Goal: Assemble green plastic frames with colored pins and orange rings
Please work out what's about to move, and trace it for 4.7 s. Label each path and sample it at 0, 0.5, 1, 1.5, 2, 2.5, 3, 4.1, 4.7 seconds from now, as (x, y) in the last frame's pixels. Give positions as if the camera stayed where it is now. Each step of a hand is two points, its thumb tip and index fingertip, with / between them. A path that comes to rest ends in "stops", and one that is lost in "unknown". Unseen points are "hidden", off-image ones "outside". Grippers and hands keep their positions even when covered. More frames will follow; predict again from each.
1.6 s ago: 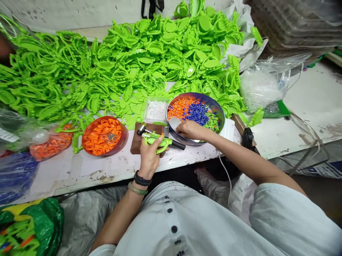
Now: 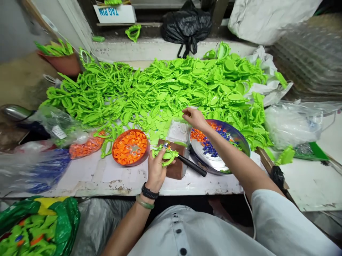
green plastic frame: (166, 154) (154, 151) (153, 157) (149, 158) (157, 163) (160, 165) (156, 170) (163, 166) (138, 185)
green plastic cover plate: hidden hidden (153, 119) (153, 122) (160, 154) (162, 155) (156, 167) (163, 164) (137, 182)
small black-handled hammer: (186, 161) (186, 161) (186, 161) (186, 161) (186, 161) (186, 161) (178, 157) (185, 167) hidden
left hand: (168, 148)/(161, 146) (155, 143)/(149, 143) (149, 149)/(146, 149) (129, 152)/(142, 145) (141, 152)/(155, 146) (145, 152)/(158, 145) (157, 166)/(153, 161) (163, 161)/(157, 160) (136, 183)/(133, 174)
right hand: (181, 117)/(180, 114) (163, 110)/(161, 105) (156, 122)/(155, 116) (159, 129)/(157, 123) (166, 160)/(158, 151) (167, 161)/(161, 153) (177, 159)/(175, 152) (192, 176)/(179, 162) (150, 152)/(146, 149)

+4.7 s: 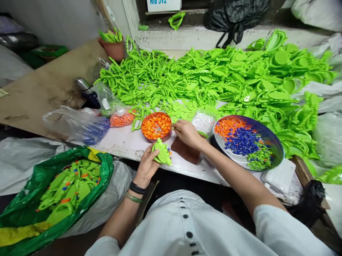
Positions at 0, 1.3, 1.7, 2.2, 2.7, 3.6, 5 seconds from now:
green plastic frame: (161, 153) (177, 152) (179, 154) (177, 156) (66, 165) hidden hidden
green plastic cover plate: (161, 151) (180, 154) (181, 156) (178, 157) (70, 164) hidden hidden
orange plastic ring: hidden (177, 146) (178, 147) (176, 144) (51, 159) hidden hidden
left hand: (161, 150)/(158, 144) (178, 151)/(180, 148) (181, 152)/(178, 150) (178, 148)/(176, 144) (62, 158)/(50, 157) (187, 148)/(185, 145) (151, 132)/(150, 122)
right hand: (174, 131)/(170, 129) (176, 153)/(176, 146) (177, 154)/(177, 148) (180, 157)/(174, 143) (192, 142)/(187, 132) (201, 141)/(198, 136) (182, 108)/(185, 110)

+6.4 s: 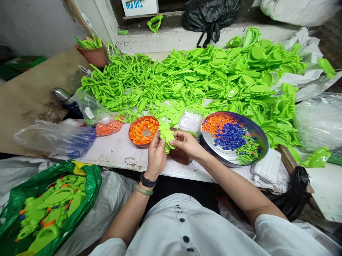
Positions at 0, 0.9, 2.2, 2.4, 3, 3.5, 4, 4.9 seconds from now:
green plastic frame: (167, 140) (166, 137) (173, 143) (174, 142) (176, 143) (174, 146) (179, 148) (182, 150)
green plastic cover plate: (166, 133) (166, 132) (171, 141) (172, 141) (176, 143) (174, 144) (180, 146) (182, 148)
left hand: (165, 139)/(161, 128) (165, 140)/(159, 130) (173, 142)/(170, 137) (183, 146)/(172, 139) (172, 134)/(174, 136) (167, 138)/(173, 134) (176, 140)/(176, 130) (179, 143)/(182, 137)
right hand: (167, 144)/(171, 141) (171, 142)/(175, 148) (172, 149)/(173, 140) (173, 148)/(175, 142) (174, 150)/(170, 141) (190, 121)/(190, 123) (174, 133)/(174, 133) (242, 146)/(239, 147)

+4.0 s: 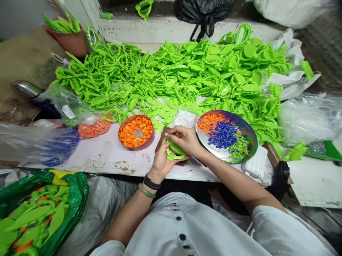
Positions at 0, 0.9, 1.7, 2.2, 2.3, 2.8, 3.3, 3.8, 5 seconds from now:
green plastic frame: (175, 150) (179, 152) (191, 156) (189, 157) (190, 157) (186, 154) (183, 150) (184, 149) (171, 153)
green plastic cover plate: (176, 148) (179, 151) (190, 155) (189, 156) (190, 155) (187, 153) (184, 149) (185, 149) (171, 153)
left hand: (172, 142)/(171, 132) (176, 146)/(178, 139) (186, 149)/(188, 145) (186, 149)/(187, 146) (188, 147)/(187, 146) (188, 145)/(185, 146) (183, 142)/(180, 141) (185, 142)/(180, 138) (181, 148)/(170, 140)
right hand: (170, 135)/(170, 135) (236, 145)/(232, 146) (192, 145)/(193, 146) (192, 147)/(189, 148) (191, 148)/(189, 149) (218, 137)/(215, 138) (211, 127)/(209, 125) (188, 140)/(189, 138) (178, 153)/(176, 139)

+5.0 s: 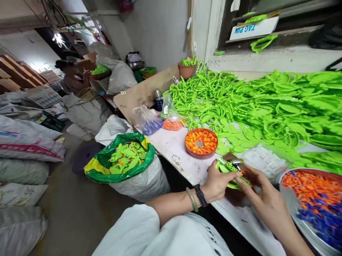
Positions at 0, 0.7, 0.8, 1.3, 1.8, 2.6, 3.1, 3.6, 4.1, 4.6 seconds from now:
green plastic frame: (231, 175) (244, 177) (246, 177) (245, 178) (238, 176) (236, 175) (247, 169) (231, 171) (231, 176) (231, 176)
green plastic cover plate: (231, 174) (244, 176) (246, 175) (245, 177) (239, 174) (236, 174) (246, 166) (231, 170) (232, 174) (232, 174)
left hand: (248, 175)/(236, 162) (244, 167)/(238, 162) (246, 168)/(239, 162) (247, 168)/(240, 161) (243, 168)/(239, 161) (237, 165)/(234, 159) (230, 163)/(228, 163) (203, 149)/(203, 152) (167, 107)/(178, 94) (172, 136)/(121, 105)

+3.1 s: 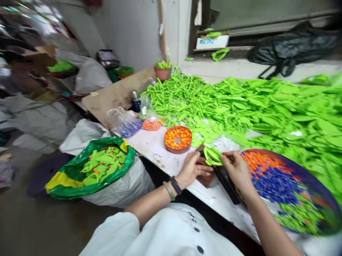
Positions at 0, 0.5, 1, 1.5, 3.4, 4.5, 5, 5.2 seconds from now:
green plastic frame: (213, 156) (203, 161) (203, 165) (203, 165) (203, 165) (203, 165) (203, 165) (205, 162)
green plastic cover plate: (213, 154) (203, 160) (204, 163) (204, 163) (204, 163) (204, 163) (204, 163) (205, 161)
left hand: (201, 153)/(201, 155) (180, 145)/(180, 148) (141, 108)/(152, 97) (143, 133)/(92, 108) (150, 76)/(162, 82) (131, 131)/(110, 127) (169, 161)/(168, 162) (181, 156)/(179, 158)
right hand: (222, 157)/(222, 158) (211, 162)/(211, 161) (224, 129)/(239, 98) (183, 140)/(235, 97) (184, 80)/(170, 81) (221, 149)/(268, 131) (212, 182)/(209, 178) (213, 165)/(214, 161)

